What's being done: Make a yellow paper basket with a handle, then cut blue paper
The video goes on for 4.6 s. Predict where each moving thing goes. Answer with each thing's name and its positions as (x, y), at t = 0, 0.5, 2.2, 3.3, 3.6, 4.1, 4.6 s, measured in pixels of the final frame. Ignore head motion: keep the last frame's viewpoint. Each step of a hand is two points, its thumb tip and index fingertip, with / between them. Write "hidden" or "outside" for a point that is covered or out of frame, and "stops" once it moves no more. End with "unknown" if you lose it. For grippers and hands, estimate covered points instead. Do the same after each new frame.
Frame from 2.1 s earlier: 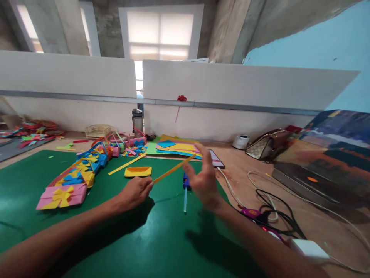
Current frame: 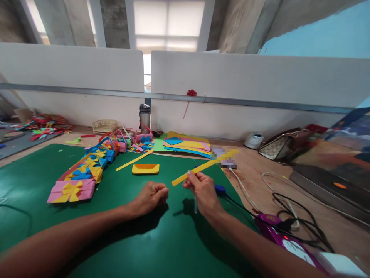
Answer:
yellow paper strip: (205, 166) (193, 176) (178, 192) stops
folded yellow paper basket: (146, 168) (147, 167) (173, 178) (171, 177) (171, 179) (169, 181) (163, 181)
left hand: (167, 186)/(165, 199) (146, 171)/(149, 166) unknown
right hand: (185, 170)/(187, 181) (179, 178)/(181, 190) (183, 177)/(180, 184) (182, 184)/(182, 193) (181, 188)/(178, 194) (178, 191)/(175, 195) (177, 196)/(171, 185)

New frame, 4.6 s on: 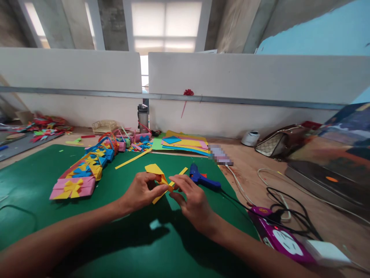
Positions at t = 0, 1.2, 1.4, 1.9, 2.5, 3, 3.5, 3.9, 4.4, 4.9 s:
folded yellow paper basket: (159, 176) (163, 182) (161, 182) (160, 182) (160, 180) (161, 182) (163, 181) stops
left hand: (167, 186)/(165, 189) (166, 183)/(166, 192) (166, 183)/(166, 191) (167, 187)/(166, 193) (170, 187)/(170, 195) (170, 187)/(164, 195) (169, 188)/(171, 189) (171, 189)/(174, 190) (166, 183)/(174, 185) (157, 173)/(164, 179)
right hand: (173, 190)/(166, 179) (172, 190)/(165, 181) (170, 189)/(166, 183) (170, 189)/(165, 186) (171, 188)/(167, 182) (173, 187)/(168, 180) (171, 191)/(167, 180) (172, 189)/(167, 180) (173, 188)/(169, 180) (174, 188)/(170, 178)

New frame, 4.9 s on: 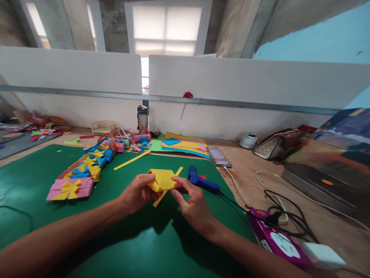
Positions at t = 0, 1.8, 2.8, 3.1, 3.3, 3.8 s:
folded yellow paper basket: (162, 180) (161, 183) (151, 192) stops
left hand: (157, 174)/(163, 181) (148, 163)/(154, 174) (135, 201)/(134, 206) (136, 200)/(132, 207) stops
right hand: (173, 189)/(169, 179) (173, 187)/(175, 192) (165, 202)/(165, 209) (165, 203)/(166, 208) (166, 201)/(168, 209) (167, 200)/(170, 210)

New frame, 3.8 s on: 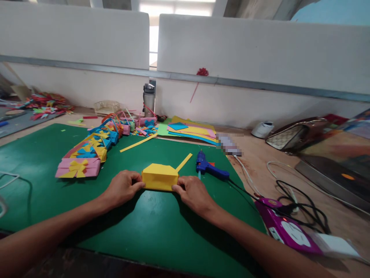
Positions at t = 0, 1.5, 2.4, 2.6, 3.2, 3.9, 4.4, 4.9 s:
folded yellow paper basket: (160, 178) (160, 176) (161, 179) (161, 178) (160, 180) (160, 180) (169, 162) (165, 168)
left hand: (144, 182)/(138, 189) (146, 181)/(140, 187) (146, 183)/(142, 189) (146, 183)/(141, 188) (145, 184)/(142, 189) (144, 184)/(141, 189) (139, 167)/(138, 171) (148, 169)/(150, 151)
right hand: (176, 185)/(179, 194) (176, 186)/(177, 192) (177, 186)/(178, 188) (177, 186)/(178, 188) (178, 189)/(178, 189) (178, 189)/(177, 190) (182, 176)/(183, 182) (179, 185)/(172, 187)

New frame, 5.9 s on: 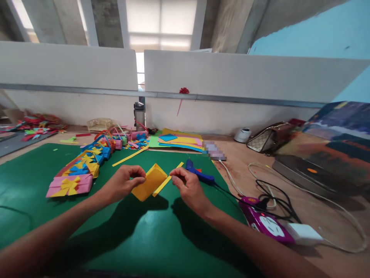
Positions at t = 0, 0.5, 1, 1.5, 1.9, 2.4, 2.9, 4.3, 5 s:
folded yellow paper basket: (149, 182) (152, 182) (156, 172) (155, 172) (155, 173) (152, 174) (145, 190) (146, 189) (146, 192)
left hand: (146, 178)/(145, 182) (150, 180)/(150, 186) (130, 168)/(130, 169) (136, 177)/(138, 175) (139, 180)/(136, 179) (140, 183)/(138, 184) (131, 196)/(127, 202) (131, 196)/(128, 201) (129, 198)/(127, 203)
right hand: (171, 176)/(170, 178) (168, 186)/(168, 188) (169, 178)/(172, 181) (169, 177)/(172, 181) (169, 178)/(171, 183) (167, 182)/(166, 184) (161, 198)/(163, 204) stops

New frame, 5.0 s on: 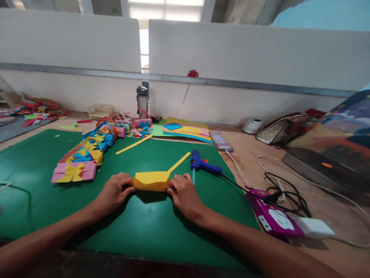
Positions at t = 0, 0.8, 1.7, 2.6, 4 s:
folded yellow paper basket: (152, 181) (152, 182) (171, 157) (169, 168) (162, 180)
left hand: (134, 186)/(133, 191) (134, 185)/(132, 192) (140, 154)/(151, 156) (160, 182)/(156, 153) (159, 173)/(159, 165)
right hand: (169, 187)/(171, 193) (170, 188)/(170, 194) (180, 174)/(180, 177) (183, 181)/(181, 185) (181, 184)/(183, 191)

